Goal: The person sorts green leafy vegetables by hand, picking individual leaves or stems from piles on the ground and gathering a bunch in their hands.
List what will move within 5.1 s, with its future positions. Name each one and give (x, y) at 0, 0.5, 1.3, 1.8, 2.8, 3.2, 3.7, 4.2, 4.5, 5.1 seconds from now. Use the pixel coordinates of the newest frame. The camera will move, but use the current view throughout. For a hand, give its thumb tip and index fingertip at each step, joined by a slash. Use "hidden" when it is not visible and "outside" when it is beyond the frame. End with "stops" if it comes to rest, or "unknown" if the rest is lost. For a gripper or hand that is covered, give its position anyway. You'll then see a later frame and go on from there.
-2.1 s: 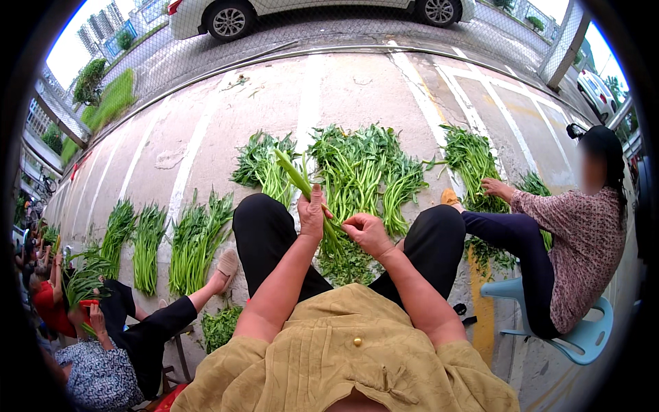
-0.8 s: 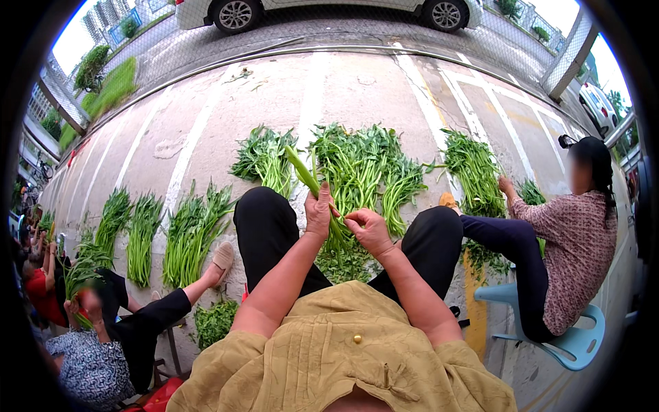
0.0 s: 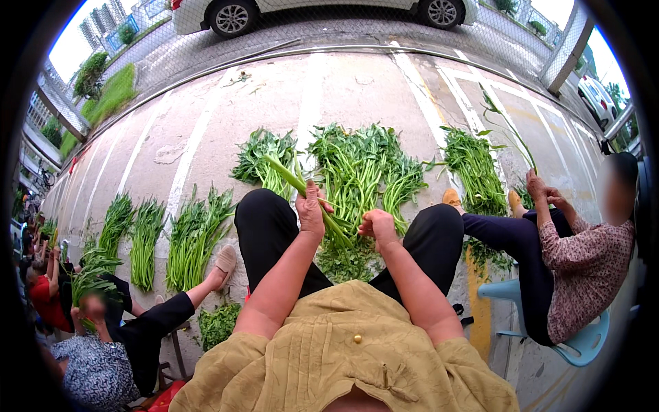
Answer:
bunch of green water spinach stems: (312, 201) (317, 199) (324, 204) (326, 206) (325, 204) (326, 201) (322, 201) (334, 203) (335, 202) (325, 201)
left hand: (309, 182)/(316, 191) (318, 183)/(325, 192) (329, 188)/(332, 196) (328, 188)/(331, 197) (329, 186)/(332, 195) (333, 188)/(335, 197) (327, 184)/(331, 195) (346, 194)/(344, 199) (347, 196)/(344, 199) (335, 188)/(335, 194)
right hand: (364, 215)/(361, 216) (353, 213)/(354, 218) (343, 229)/(342, 230) (344, 243)/(343, 245) (340, 227)/(340, 224) (344, 223)/(342, 227) (344, 233)/(348, 234) (350, 216)/(351, 219) (354, 217)/(353, 219) (342, 257)/(336, 253)

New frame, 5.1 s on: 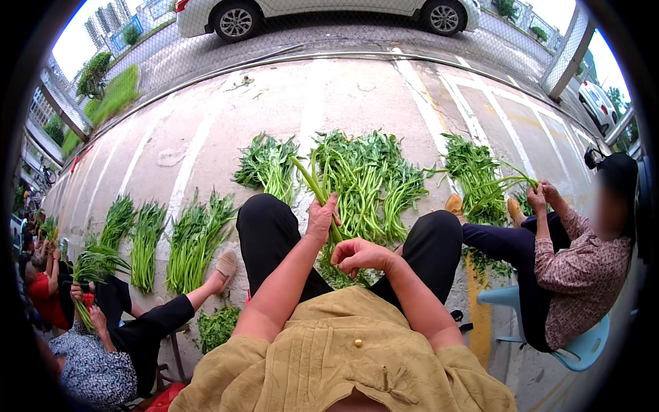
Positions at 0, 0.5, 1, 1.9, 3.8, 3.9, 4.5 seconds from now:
bunch of green water spinach stems: (325, 207) (337, 212) stops
left hand: (336, 194)/(335, 201) (349, 202)/(347, 208) (351, 202)/(348, 209) (341, 198)/(348, 209) (348, 203)/(350, 205) (347, 202)/(350, 204) (342, 198)/(347, 198)
right hand: (342, 264)/(336, 260) (346, 228)/(352, 227) (349, 228)/(353, 228) (343, 230)/(348, 223) (356, 221)/(358, 220) (355, 221)/(358, 220) (350, 223)/(355, 219)

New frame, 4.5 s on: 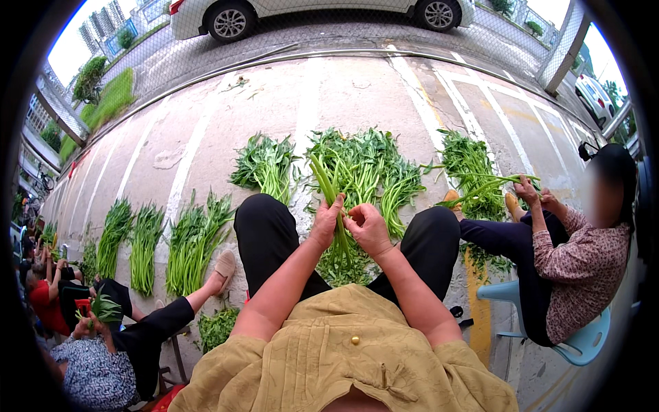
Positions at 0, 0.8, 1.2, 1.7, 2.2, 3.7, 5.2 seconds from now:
bunch of green water spinach stems: (334, 207) (340, 208) (346, 210) (331, 210) (341, 210) (324, 210) (339, 210)
left hand: (338, 197)/(343, 196) (347, 203)/(350, 208) (355, 210)/(355, 213) (333, 194)/(339, 200) (347, 201)/(354, 205) (328, 193)/(341, 194) (347, 209)/(352, 209)
right hand: (346, 221)/(351, 216) (354, 218)/(350, 219) (358, 223)/(355, 226) (345, 228)/(342, 222) (348, 219)/(352, 213) (350, 242)/(359, 245) (351, 200)/(345, 201)

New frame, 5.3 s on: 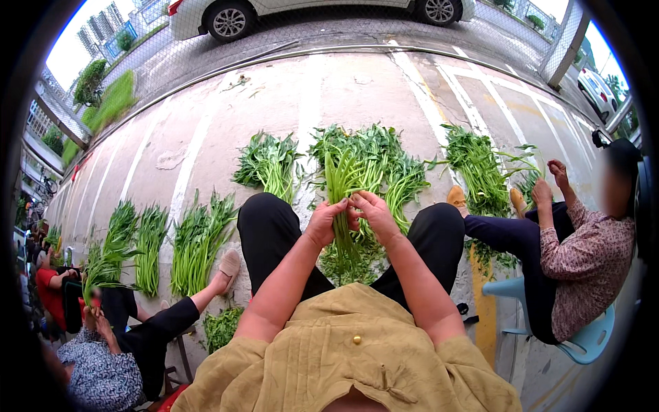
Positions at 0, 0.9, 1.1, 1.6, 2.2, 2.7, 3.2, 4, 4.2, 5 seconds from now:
bunch of green water spinach stems: (339, 207) (328, 207) (329, 205) (331, 207) (325, 209) (323, 210) (319, 206) (315, 206) (315, 204) (305, 199)
left hand: (343, 200)/(350, 203) (328, 190)/(335, 184) (333, 193)/(337, 187) (336, 194)/(341, 191) (331, 194)/(335, 191) (324, 191)/(330, 188) (317, 188)/(325, 185) (308, 186)/(316, 183) (309, 185)/(317, 182) (294, 180)/(300, 178)
right hand: (356, 198)/(351, 197) (359, 213)/(358, 211) (353, 216)/(353, 213) (353, 214)/(350, 215) (363, 210)/(352, 214) (366, 209)/(354, 213) (368, 207)/(367, 203) (354, 227)/(352, 225) (358, 219)/(358, 221) (376, 210)/(376, 214)

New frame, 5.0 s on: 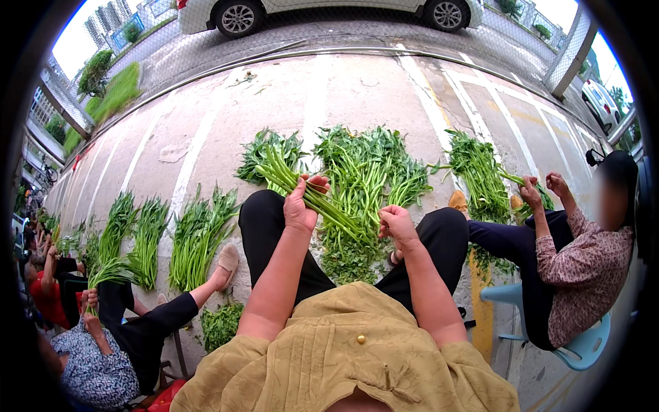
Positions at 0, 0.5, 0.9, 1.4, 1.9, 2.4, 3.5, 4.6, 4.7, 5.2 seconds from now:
bunch of green water spinach stems: (311, 197) (317, 200) (318, 200) (325, 204) stops
left hand: (300, 178)/(307, 176) (307, 180)/(314, 178) (309, 181)/(316, 179) (319, 185)/(326, 183) (322, 185)/(328, 184) (320, 185)/(327, 184) (318, 185)/(323, 184) (324, 187)/(329, 186) (324, 187)/(329, 187) (315, 186)/(320, 185)
right hand: (380, 211)/(380, 215) (360, 224)/(359, 223) (357, 225)/(358, 223) (353, 224)/(355, 221) (356, 224)/(356, 222) (354, 225)/(355, 219) (354, 222)/(354, 227) (357, 221)/(357, 221) (356, 221)/(356, 223) (367, 214)/(367, 215)

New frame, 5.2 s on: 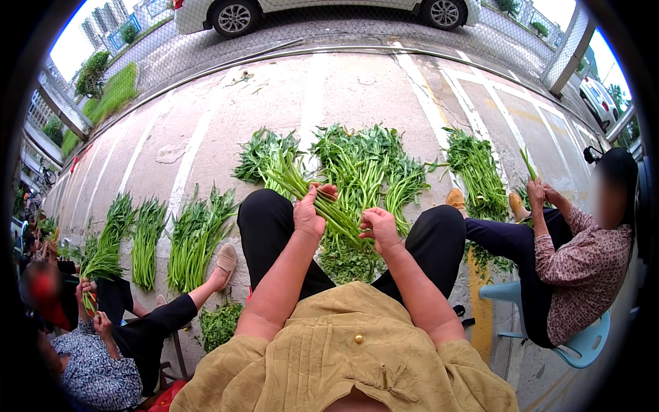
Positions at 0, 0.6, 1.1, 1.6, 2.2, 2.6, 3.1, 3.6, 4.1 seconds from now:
bunch of green water spinach stems: (319, 204) (325, 204) (328, 207) (320, 203) (331, 207) (330, 207) (324, 203) (333, 208) (338, 211)
left hand: (312, 185)/(318, 184) (321, 188)/(325, 187) (326, 190)/(330, 189) (312, 185)/(317, 185) (331, 192)/(336, 190) (330, 192)/(334, 191) (320, 188)/(324, 187) (333, 193)/(339, 192) (340, 198)/(344, 196)
right hand: (364, 213)/(364, 214) (352, 220)/(353, 218) (354, 221)/(356, 219) (368, 215)/(367, 212) (354, 220)/(354, 218) (354, 219)/(357, 219) (360, 219)/(359, 216) (351, 222)/(355, 217) (355, 223)/(357, 223)

